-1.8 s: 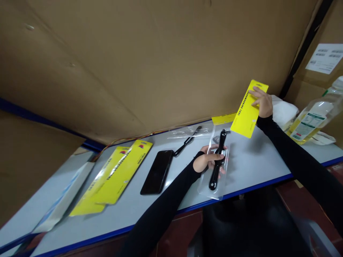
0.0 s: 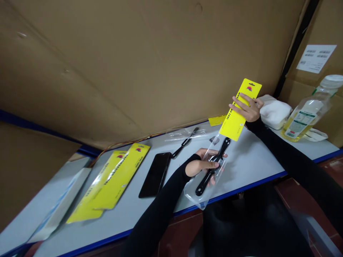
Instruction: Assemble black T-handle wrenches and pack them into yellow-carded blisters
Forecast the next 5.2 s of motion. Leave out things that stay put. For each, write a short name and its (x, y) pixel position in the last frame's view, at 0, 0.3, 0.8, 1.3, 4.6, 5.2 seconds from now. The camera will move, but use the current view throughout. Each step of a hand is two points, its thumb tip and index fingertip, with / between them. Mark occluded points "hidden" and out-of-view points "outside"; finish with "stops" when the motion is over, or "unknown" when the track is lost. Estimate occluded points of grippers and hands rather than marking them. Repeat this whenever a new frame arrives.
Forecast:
black T-handle wrench: (213, 166) (211, 168) (210, 173) hidden hidden hidden
clear plastic blister: (209, 169) (208, 175) (205, 182) (191, 132) hidden hidden
yellow backing card: (241, 110) (229, 123) (234, 140) (222, 124) (137, 171) (137, 171)
clear plastic blister: (184, 135) (184, 135) (184, 135) (184, 135) hidden (204, 140)
left hand: (222, 165)/(228, 155) (222, 162)/(223, 158) (214, 147)/(228, 159) (185, 129)/(196, 127) unknown
right hand: (235, 104)/(230, 104) (222, 122)/(215, 120) unknown

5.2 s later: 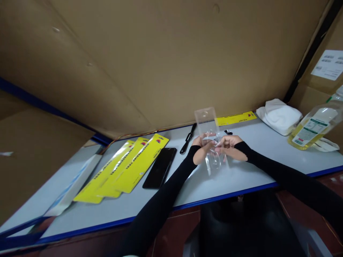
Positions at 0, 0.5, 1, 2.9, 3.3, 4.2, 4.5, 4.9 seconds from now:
black T-handle wrench: (189, 138) (189, 138) (189, 138) (198, 139) (212, 142) (216, 142) (214, 141) (213, 141)
clear plastic blister: (210, 139) (207, 153) (204, 140) (184, 136) stops
small square metal plate: (219, 140) (219, 140) (228, 139) (225, 137) (222, 137) (216, 140) stops
left hand: (217, 140)/(214, 134) (218, 150)/(217, 145) (202, 136)/(199, 135) (201, 134)/(202, 135) (214, 136)/(212, 138) (219, 141)/(212, 142) (219, 141)/(211, 142) (218, 139)/(210, 145)

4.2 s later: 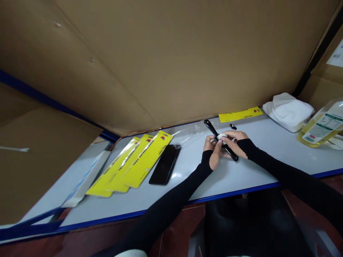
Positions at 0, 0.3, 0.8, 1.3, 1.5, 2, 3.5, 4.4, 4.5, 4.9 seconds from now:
black T-handle wrench: (221, 140) (223, 138) (220, 138) (221, 139) (223, 139) (230, 141) (227, 142) (225, 139) (227, 139) (231, 137)
small black clamp cap: (233, 126) (233, 126) (233, 126) (233, 126) (233, 126) (233, 127) (231, 132) (221, 138) stops
left hand: (224, 139)/(217, 139) (224, 138)/(216, 140) (223, 136)/(214, 142) (222, 136)/(211, 143) (219, 135)/(209, 142) (221, 137)/(211, 144) (222, 138)/(212, 143) (219, 136)/(215, 142) (216, 135)/(216, 140) (223, 138)/(217, 142)
right hand: (222, 138)/(220, 141) (222, 138)/(215, 134) (223, 138)/(215, 134) (224, 136)/(217, 134) (233, 125)/(232, 124) (231, 129)/(230, 127) (233, 132)/(234, 129) (219, 138)/(223, 138) stops

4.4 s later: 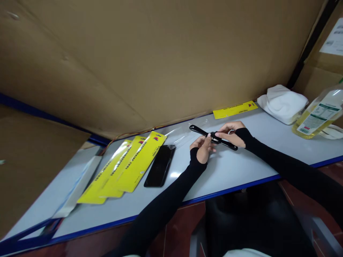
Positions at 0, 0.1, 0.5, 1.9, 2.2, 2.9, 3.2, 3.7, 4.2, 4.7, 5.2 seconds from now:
left hand: (213, 133)/(210, 140) (211, 132)/(212, 138) (218, 135)/(212, 139) (213, 132)/(211, 133) (212, 132)/(210, 134) (212, 131)/(208, 132) (210, 131)/(207, 132) (212, 132)/(209, 132) (213, 132)/(210, 133) stops
right hand: (213, 135)/(218, 135) (215, 135)/(216, 135) (214, 134)/(217, 135) (214, 134)/(214, 134) (213, 135)/(215, 136) (224, 126)/(222, 124) (239, 129)/(234, 125) (240, 129)/(240, 129) (220, 128)/(219, 126) (212, 136)/(218, 137) (214, 135)/(224, 141)

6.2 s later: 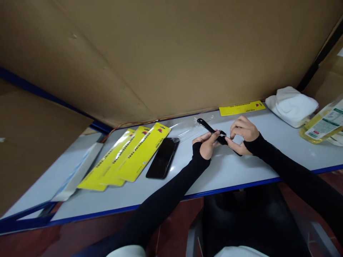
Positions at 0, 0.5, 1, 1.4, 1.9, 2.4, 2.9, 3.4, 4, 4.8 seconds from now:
right hand: (227, 139)/(227, 140) (225, 141)/(226, 141) (224, 141)/(231, 145) (223, 140)/(226, 140) (221, 143)/(228, 142) (222, 141)/(233, 145) (222, 143)/(225, 140) (221, 142)/(227, 137) (223, 141)/(223, 138) (221, 132)/(228, 139)

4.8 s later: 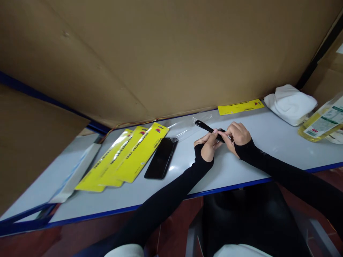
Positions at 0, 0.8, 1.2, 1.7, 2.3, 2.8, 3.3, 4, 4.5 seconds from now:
black T-handle wrench: (218, 134) (217, 128) (225, 129) (220, 125) (224, 150) (229, 167) (229, 166) (223, 160) (223, 158)
clear plastic blister: (185, 126) (185, 126) (199, 128) (215, 129) (224, 151) (230, 168) (229, 169) (224, 162) (223, 164)
yellow backing card: (241, 107) (241, 107) (241, 107) (241, 107) (241, 107) (239, 114) (242, 106) (267, 90) (251, 101)
small black clamp cap: hidden hidden hidden hidden (226, 147) (233, 163) (232, 160) (226, 155) (226, 153)
right hand: (220, 131)/(227, 138) (221, 124)/(225, 130) (222, 124)/(231, 127) (224, 133)/(221, 128) (230, 119)/(234, 107) (235, 114)/(248, 107) (250, 92)/(254, 92) (284, 71)/(288, 67) (265, 80)/(272, 73)

